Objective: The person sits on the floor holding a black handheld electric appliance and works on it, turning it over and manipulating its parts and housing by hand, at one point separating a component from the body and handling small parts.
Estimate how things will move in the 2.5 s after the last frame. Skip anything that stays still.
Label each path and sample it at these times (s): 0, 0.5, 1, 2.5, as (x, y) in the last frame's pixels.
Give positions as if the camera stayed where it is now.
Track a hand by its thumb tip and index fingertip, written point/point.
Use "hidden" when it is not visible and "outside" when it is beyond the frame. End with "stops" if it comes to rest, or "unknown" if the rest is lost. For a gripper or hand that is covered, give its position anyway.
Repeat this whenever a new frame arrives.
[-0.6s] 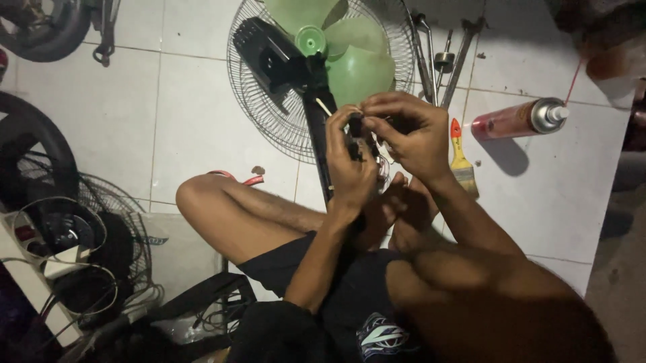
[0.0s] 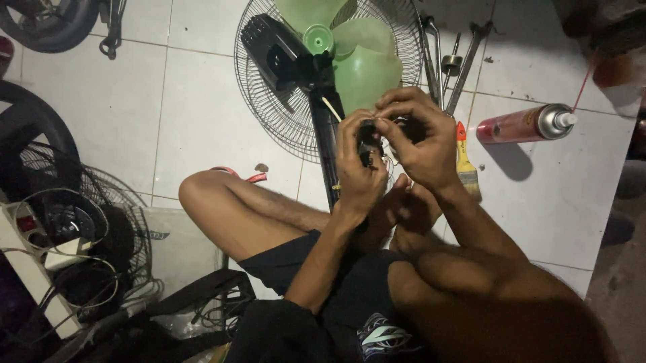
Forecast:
small black fan component with wires: (368, 135) (371, 137) (381, 148) (383, 154)
left hand: (371, 139)/(374, 117) (374, 140)/(377, 118) (388, 152)/(391, 126) (391, 156)/(397, 134)
right hand: (377, 120)/(378, 116) (378, 126)/(380, 123) (391, 134)/(395, 130) (397, 138)/(400, 135)

